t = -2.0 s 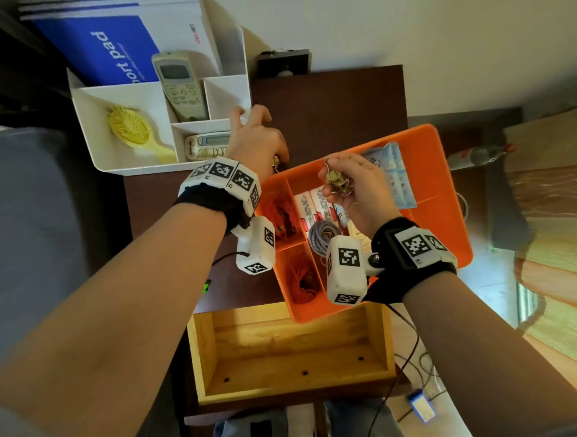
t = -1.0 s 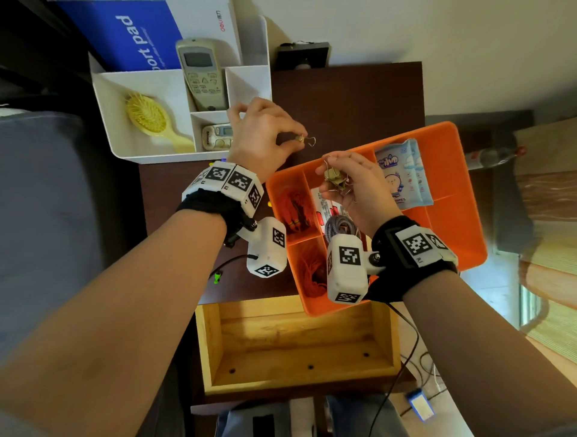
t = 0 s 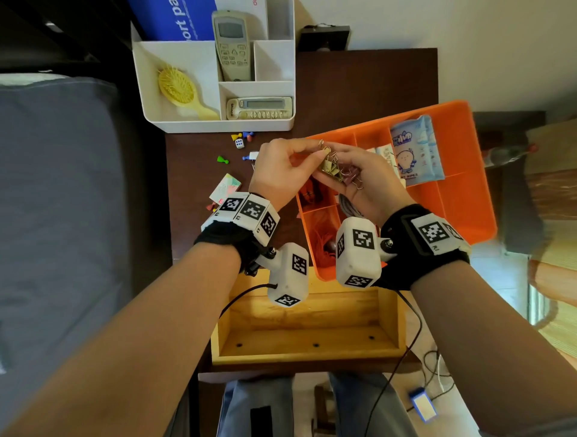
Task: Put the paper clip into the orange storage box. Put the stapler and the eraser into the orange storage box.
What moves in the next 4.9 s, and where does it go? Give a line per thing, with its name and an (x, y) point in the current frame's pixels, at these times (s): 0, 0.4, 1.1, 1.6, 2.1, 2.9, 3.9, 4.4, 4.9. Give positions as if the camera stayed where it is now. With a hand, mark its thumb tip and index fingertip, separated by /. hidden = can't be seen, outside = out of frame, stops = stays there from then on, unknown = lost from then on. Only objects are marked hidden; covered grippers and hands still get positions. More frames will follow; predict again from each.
bunch of binder clips: (340, 170) (371, 173) (462, 138) (441, 144) (443, 154) stops
small blue and white stapler: (253, 159) (253, 159) (253, 159) (253, 159) (253, 159) (253, 159) (261, 169) (262, 166) (275, 169)
left hand: (320, 149)/(326, 139) (340, 157)/(357, 144) (407, 156)/(406, 134) (398, 159)/(399, 141) (393, 159)/(402, 143) (250, 189)/(256, 175) (263, 181)/(255, 158) (255, 176)/(255, 150) (240, 196)/(219, 176)
right hand: (336, 156)/(318, 145) (367, 152)/(368, 148) (455, 140)/(451, 135) (438, 149)/(443, 128) (453, 161)/(448, 155) (304, 191)/(302, 197) (279, 171)/(288, 182) (254, 168)/(259, 154) (270, 178)/(277, 166)

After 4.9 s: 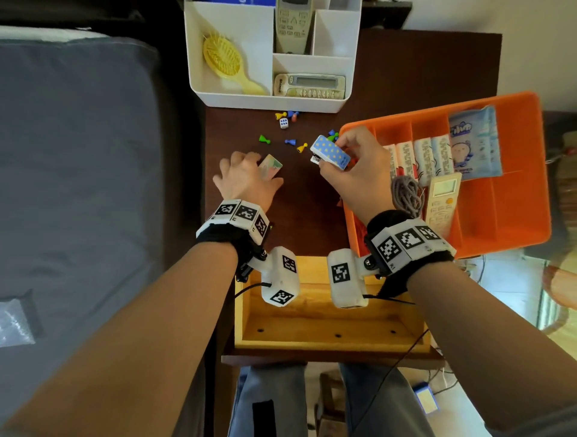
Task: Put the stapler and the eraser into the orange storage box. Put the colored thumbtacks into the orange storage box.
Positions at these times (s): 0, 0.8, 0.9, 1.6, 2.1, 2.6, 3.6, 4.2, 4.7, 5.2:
small blue and white stapler: (330, 152) (334, 157) (338, 159) (441, 187) (506, 209) (479, 218) (473, 217) (481, 219) (477, 224) (477, 224)
pink eraser: (270, 167) (283, 154) (293, 157) (418, 194) (495, 219) (474, 221) (462, 228) stops
left hand: (281, 179)/(259, 156) (284, 146)/(276, 140) (296, 148)/(288, 141) (430, 180)/(424, 169) (507, 203)/(497, 197) (481, 218)/(470, 208) (463, 208)/(467, 206) (456, 210)/(471, 203) (357, 208)/(368, 203) (274, 229)/(262, 215)
right hand: (323, 162)/(335, 149) (325, 162)/(339, 152) (327, 165)/(342, 154) (435, 196)/(448, 185) (503, 216)/(515, 209) (483, 227)/(493, 220) (482, 222)/(481, 205) (490, 224)/(487, 212) (397, 219)/(390, 209) (324, 216)/(319, 209)

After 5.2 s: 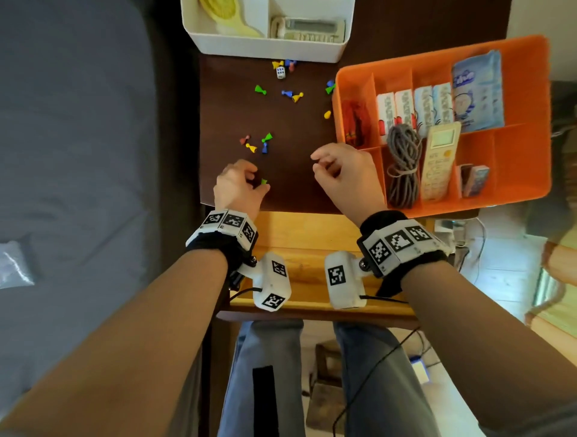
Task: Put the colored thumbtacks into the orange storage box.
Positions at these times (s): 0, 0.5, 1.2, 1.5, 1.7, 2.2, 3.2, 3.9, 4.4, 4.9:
handful of colored pawn-shaped tacks: hidden hidden hidden hidden hidden hidden (303, 151) (303, 159) (303, 144) (301, 127)
green pawn-shaped tack: (264, 182) (266, 175) (301, 154) (303, 151) (301, 151) (302, 157) (301, 151) (300, 158) hidden hidden
yellow pawn-shaped tack: (252, 147) (252, 147) (252, 147) (256, 148) (256, 147) (253, 143) (307, 155) (307, 162) hidden hidden
red pawn-shaped tack: (244, 140) (244, 140) (244, 140) hidden hidden hidden (304, 147) (304, 154) hidden hidden
green pawn-shaped tack: (267, 138) (267, 138) (267, 138) (267, 138) (267, 138) (267, 138) (268, 138) (275, 139) (307, 140) hidden
blue pawn-shaped tack: (265, 148) (265, 148) (265, 148) (265, 148) (265, 148) (265, 148) (263, 142) (283, 145) (299, 147) hidden
left hand: (269, 183)/(257, 169) (268, 175)/(266, 166) (250, 157)/(246, 130) (254, 151)/(255, 144) (251, 147)/(251, 142) (252, 150)/(253, 146) (270, 143)/(265, 135) (277, 145)/(272, 140) (273, 112)/(276, 105) (261, 104)/(264, 92)
right hand: (318, 165)/(313, 158) (296, 162)/(291, 159) (293, 143)/(285, 145) (293, 141)/(288, 142) (291, 139)/(287, 140) (295, 139)/(285, 145) (301, 132)/(287, 139) (303, 136)/(285, 147) (304, 122)/(287, 131) (295, 105)/(282, 116)

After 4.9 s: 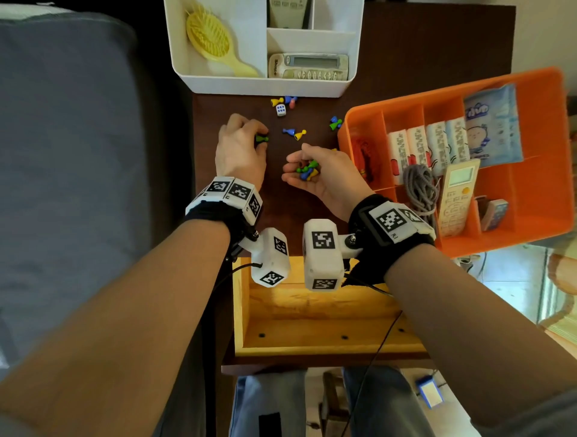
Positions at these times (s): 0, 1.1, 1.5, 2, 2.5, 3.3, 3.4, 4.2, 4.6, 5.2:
handful of colored pawn-shaped tacks: (308, 170) (318, 161) (356, 118) (356, 119) (356, 122) (356, 129) (351, 131) (366, 137) (370, 134) (370, 134)
white die: (280, 110) (280, 110) (282, 110) (285, 123) (290, 129) (291, 112) (303, 106) (364, 121) (375, 117) (378, 120)
green pawn-shaped tack: (261, 139) (317, 156) hidden hidden hidden hidden hidden hidden hidden hidden
blue pawn-shaped tack: (288, 132) (288, 132) (288, 132) (288, 132) (288, 132) (288, 132) (288, 132) (288, 132) (296, 137) (309, 138)
left hand: (261, 143)/(263, 130) (267, 131)/(273, 112) (293, 140)/(277, 95) (290, 131)/(285, 111) (298, 135)/(292, 125) (299, 118)/(296, 103) (311, 116)/(307, 99) (290, 127)/(289, 116) (292, 138)/(289, 129) (313, 144)/(309, 135)
right hand: (301, 147)/(287, 160) (312, 134)/(296, 151) (355, 90)/(336, 101) (357, 94)/(339, 104) (356, 95)/(337, 106) (353, 102)/(332, 112) (350, 105)/(326, 117) (365, 107)/(350, 111) (372, 101)/(358, 114) (369, 105)/(361, 118)

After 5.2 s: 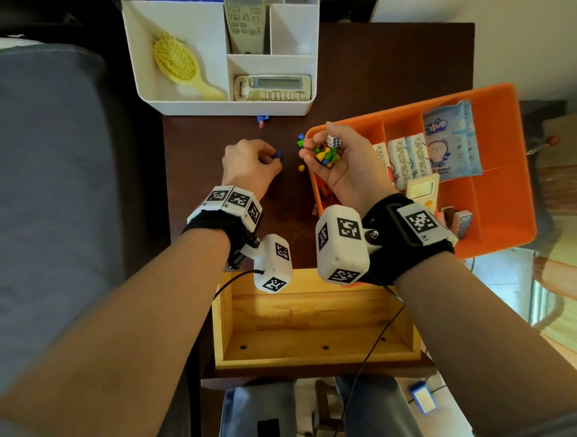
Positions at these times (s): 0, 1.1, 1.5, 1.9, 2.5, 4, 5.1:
handful of colored pawn-shaped tacks: (327, 154) (334, 168) (336, 169) (332, 136) (336, 130) (339, 144) (333, 154)
white die: (334, 141) (340, 156) (339, 158) (341, 129) (345, 123) (348, 138) (341, 149)
blue pawn-shaped tack: (278, 155) (306, 138) (326, 153) (324, 124) hidden hidden hidden
blue pawn-shaped tack: (263, 118) (263, 118) (263, 118) (263, 118) (275, 121) hidden (249, 156)
left hand: (281, 161)/(278, 152) (309, 142)/(304, 133) (328, 157)/(327, 142) (263, 129)/(253, 116) (271, 117)/(267, 117) (256, 151)/(254, 151) (250, 158)/(242, 154)
right hand: (325, 126)/(317, 139) (336, 137)/(318, 145) (336, 139)/(324, 141) (332, 108)/(318, 117) (335, 105)/(320, 112) (336, 119)/(322, 127) (328, 131)/(316, 136)

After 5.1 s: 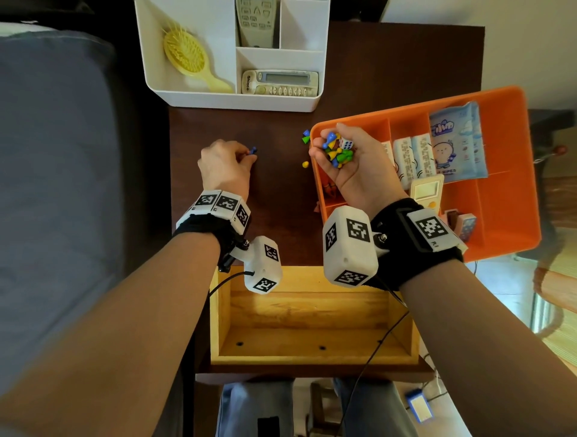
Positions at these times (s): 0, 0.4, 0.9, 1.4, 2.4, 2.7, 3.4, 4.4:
handful of colored pawn-shaped tacks: (338, 150) (336, 160) (346, 170) (362, 150) (365, 166) (352, 161) (351, 134) (360, 132)
white die: (346, 144) (345, 154) (357, 150) (371, 145) (373, 162) (361, 157) (360, 128) (370, 129)
blue pawn-shaped tack: (253, 150) (289, 132) (357, 159) (377, 153) hidden hidden hidden hidden
red pawn-shaped tack: (316, 208) (316, 208) (316, 208) (316, 208) (302, 197) (285, 142) (348, 133) hidden
left hand: (255, 152)/(247, 148) (289, 137)/(284, 128) (352, 157)/(354, 141) (298, 125)/(300, 115) (306, 199)/(304, 191) (284, 146)/(283, 141) (318, 121)/(325, 95) (308, 138)/(308, 118)
right hand: (334, 125)/(322, 131) (336, 132)/(323, 139) (352, 133)/(328, 132) (362, 124)/(350, 131) (366, 140)/(353, 150) (354, 136)/(339, 141) (353, 108)/(336, 111) (360, 107)/(348, 111)

